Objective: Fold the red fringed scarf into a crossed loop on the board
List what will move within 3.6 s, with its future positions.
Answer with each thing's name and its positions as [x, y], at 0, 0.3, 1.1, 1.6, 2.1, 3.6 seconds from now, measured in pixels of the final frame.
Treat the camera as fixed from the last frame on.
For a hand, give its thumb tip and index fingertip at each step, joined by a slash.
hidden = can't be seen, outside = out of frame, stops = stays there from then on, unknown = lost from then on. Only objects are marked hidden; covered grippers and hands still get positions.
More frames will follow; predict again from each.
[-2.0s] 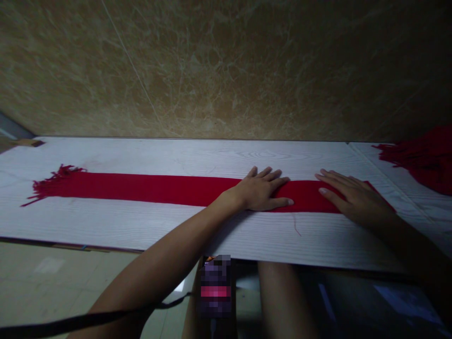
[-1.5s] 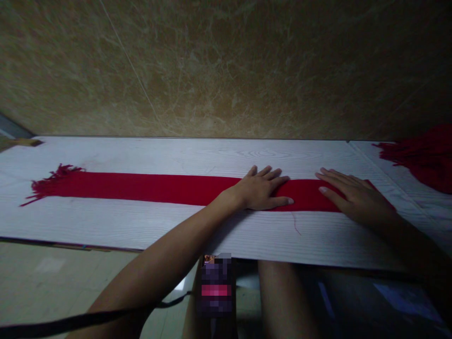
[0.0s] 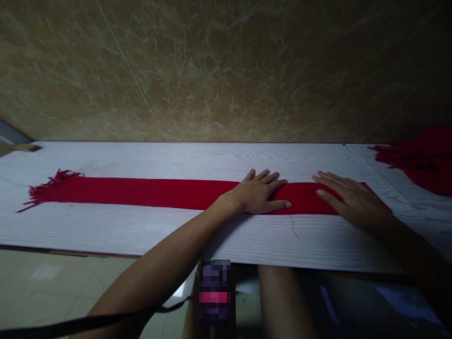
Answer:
right hand: [317, 192]/[308, 178] [317, 192]/[308, 178] [316, 192]/[307, 178] [320, 194]/[312, 179] [325, 194]/[317, 179] [282, 200]/[273, 181]

